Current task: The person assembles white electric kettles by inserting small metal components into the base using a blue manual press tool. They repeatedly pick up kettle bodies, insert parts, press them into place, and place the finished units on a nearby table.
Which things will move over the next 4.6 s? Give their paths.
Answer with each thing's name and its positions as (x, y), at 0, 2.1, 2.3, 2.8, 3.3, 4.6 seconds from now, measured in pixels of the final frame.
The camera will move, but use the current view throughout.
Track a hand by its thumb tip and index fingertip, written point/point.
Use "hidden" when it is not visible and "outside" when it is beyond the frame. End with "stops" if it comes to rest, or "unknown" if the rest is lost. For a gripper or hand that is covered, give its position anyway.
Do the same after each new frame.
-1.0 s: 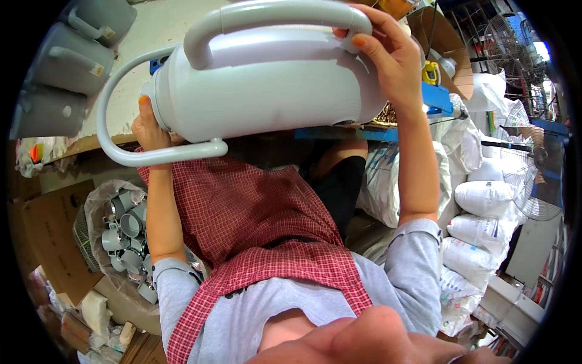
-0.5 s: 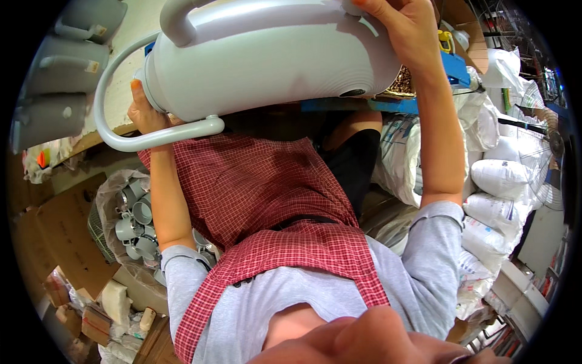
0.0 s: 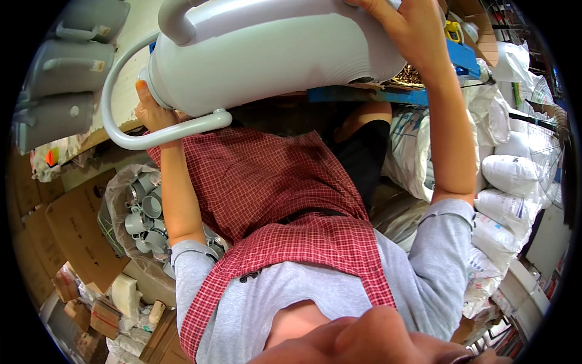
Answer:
white kettle body: (273, 51) (254, 161) (251, 160) (250, 158) (217, 151) (285, 131)
small barcode sticker: hidden (314, 222) (309, 217) (304, 221) (258, 187) (360, 124)
left hand: (136, 86)/(162, 74) (166, 115)/(183, 113) (170, 113)/(187, 112) (175, 111)/(190, 111) (143, 108)/(173, 96) (166, 156)/(180, 137)
right hand: outside (311, 212)/(303, 195) (307, 209)/(303, 192) (305, 218)/(304, 194) (420, 215)/(433, 208) (389, 216)/(443, 177)

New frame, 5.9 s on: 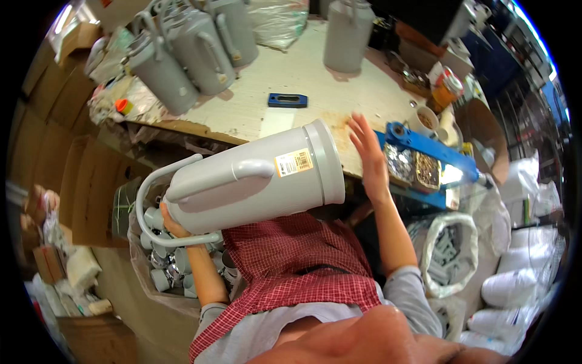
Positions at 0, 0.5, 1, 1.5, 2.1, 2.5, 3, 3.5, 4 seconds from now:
white kettle body: (246, 184) (229, 176) (176, 86) (183, 78) stops
white kettle body: (347, 36) (347, 36) (349, 36) (347, 41) (303, 215) (313, 209) (311, 211) stops
round grey kettle base: (326, 162) (317, 167) (201, 121) (203, 111) stops
small brass screw: hidden hidden hidden hidden hidden hidden (420, 127) (402, 124) (409, 124)
left hand: (166, 201)/(177, 188) (127, 178)/(136, 175) (154, 38)/(145, 48) (149, 64)/(148, 59) (275, 127)/(295, 136) (303, 127)/(311, 140) (296, 150)/(279, 154) (290, 147)/(275, 156) (294, 150)/(280, 158)
right hand: (371, 156)/(354, 123) (307, 140)/(307, 138) (351, 17)/(366, 10) outside (427, 175)/(430, 170) (430, 179)/(431, 177) (418, 134)/(418, 130) (405, 126)/(407, 124) (411, 168)/(410, 163)

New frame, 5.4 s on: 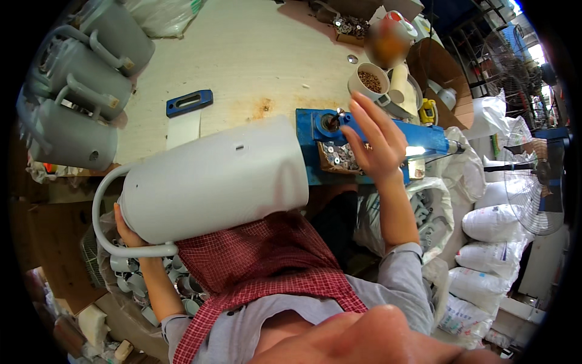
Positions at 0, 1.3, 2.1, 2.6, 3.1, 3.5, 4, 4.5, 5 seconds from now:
white kettle body: (214, 180) (360, 135) (321, 122) (328, 125) (336, 127) (363, 136) (352, 139) (344, 135) (344, 137)
grey plastic side handle: hidden hidden hidden (445, 230) (397, 251) (455, 197) (367, 102) (360, 107) (358, 107)
left hand: (115, 205)/(131, 189) (264, 130)/(269, 139) (218, 106)/(232, 99) (223, 105)/(239, 100) (230, 107)/(244, 99) (271, 115)/(276, 128) (291, 119)/(295, 126) (296, 125)/(298, 128) (299, 127)/(295, 132)
right hand: (348, 124)/(358, 106) (432, 166)/(433, 155) (394, 212)/(397, 207) (441, 242)/(449, 235) (405, 244)/(402, 239) (451, 205)/(456, 190) (361, 118)/(360, 96) (358, 120)/(358, 99) (354, 123)/(356, 99)

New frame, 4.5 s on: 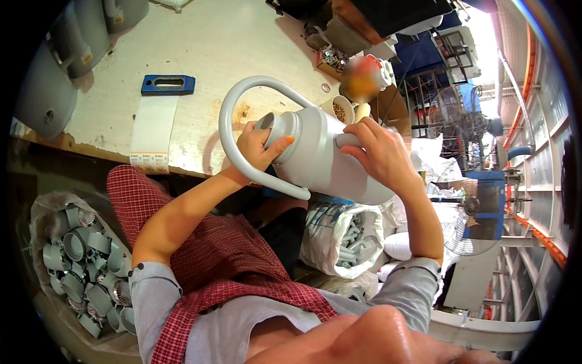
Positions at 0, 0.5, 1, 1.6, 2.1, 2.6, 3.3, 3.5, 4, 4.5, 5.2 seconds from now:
white kettle body: (332, 159) (331, 161) (339, 159) (206, 125) (179, 126) (182, 119) (175, 126) (176, 118) (189, 133) (233, 145) (255, 147)
grey plastic side handle: (353, 140) (351, 140) (378, 123) (172, 42) (131, 48) (131, 36) (124, 44) (120, 32) (147, 57) (218, 75) (255, 89)
small brass screw: hidden hidden hidden hidden (350, 190) (326, 143) (332, 141) stops
left hand: (292, 141)/(283, 143) (294, 143)/(280, 146) (275, 130)/(276, 140) (78, 153)/(101, 134) (60, 175)/(77, 157) (64, 173)/(79, 152) (65, 182)/(81, 155) (63, 178)/(78, 153) (70, 176)/(87, 155) (98, 147)/(123, 131) (142, 126)/(162, 139)
right hand: (348, 150)/(353, 134) (345, 152)/(351, 134) (333, 144)/(352, 126) (332, 177)/(333, 172) (350, 176)/(352, 176) (329, 141)/(334, 140) (317, 174)/(320, 168) (305, 173)/(303, 168) (347, 152)/(353, 148) (345, 170)/(349, 165) (360, 164)/(369, 154)

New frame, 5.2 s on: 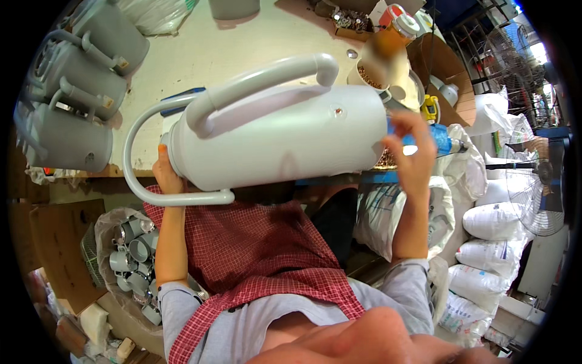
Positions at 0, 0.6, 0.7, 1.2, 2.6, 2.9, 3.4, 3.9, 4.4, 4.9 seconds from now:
white kettle body: (277, 136) (274, 140) (272, 141) (274, 144) (185, 152) (249, 185) (219, 227) (174, 251) (158, 309) (185, 266)
grey plastic side handle: (259, 78) (271, 77) (270, 78) (263, 75) (99, 109) (175, 125) (156, 192) (169, 248) (196, 349) (199, 275)
round grey kettle base: hidden hidden hidden hidden (473, 277) (388, 230) (331, 222) (263, 205) (218, 305) (260, 289)
left hand: (159, 145)/(182, 151) (149, 138)/(172, 143) (148, 138)/(171, 145) (143, 141)/(165, 139) (169, 171)/(187, 159) (145, 208)/(159, 193) (135, 237)/(148, 225) (113, 291)/(119, 276) (110, 338)/(115, 320) (110, 244)/(122, 253)
right hand: (387, 134)/(396, 119) (345, 102)/(341, 69) (343, 108)/(339, 74) (339, 108)/(342, 81) (456, 298)/(478, 281) (365, 268)/(410, 237) (318, 270)/(338, 225) (263, 215)/(255, 189) (219, 196)/(223, 189) (196, 148)/(193, 140)

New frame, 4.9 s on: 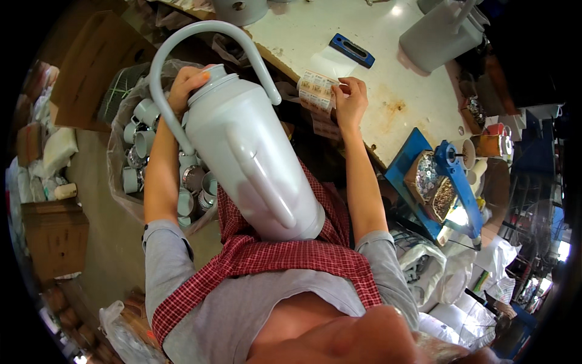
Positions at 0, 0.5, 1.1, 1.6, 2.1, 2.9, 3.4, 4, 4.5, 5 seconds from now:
white kettle body: (255, 159) (258, 167) (260, 174) (258, 175) (251, 88) outside outside outside stops
white kettle body: (441, 38) (441, 38) (441, 38) (441, 38) (441, 38) (438, 38) (390, 121) (326, 177) (331, 173) (320, 174)
grey plastic side handle: (259, 177) (274, 156) (284, 156) (285, 157) (299, 77) outside outside outside stops
round grey kettle base: (309, 229) (306, 235) (299, 245) (295, 247) (301, 179) (288, 25) (287, 25) (303, 30) stops
small barcode sticker: (333, 91) (330, 113) (304, 225) (302, 226) (309, 154) hidden hidden hidden hidden hidden
left hand: (204, 76)/(199, 96) (215, 74)/(225, 85) (226, 70)/(211, 98) (226, 70)/(213, 97) outside/(196, 9) outside (283, 34)/(292, 19) (358, 116)/(364, 108) (369, 116)/(375, 111) (347, 109)/(353, 104)
right hand: (335, 87)/(340, 81) (334, 120)/(336, 116) (307, 219)/(313, 195) (300, 229)/(316, 205) (372, 191)/(391, 156) (471, 7)/(475, 14) (528, 98)/(505, 70) (439, 204)/(445, 197) (435, 194)/(434, 190) (450, 191)/(453, 188)

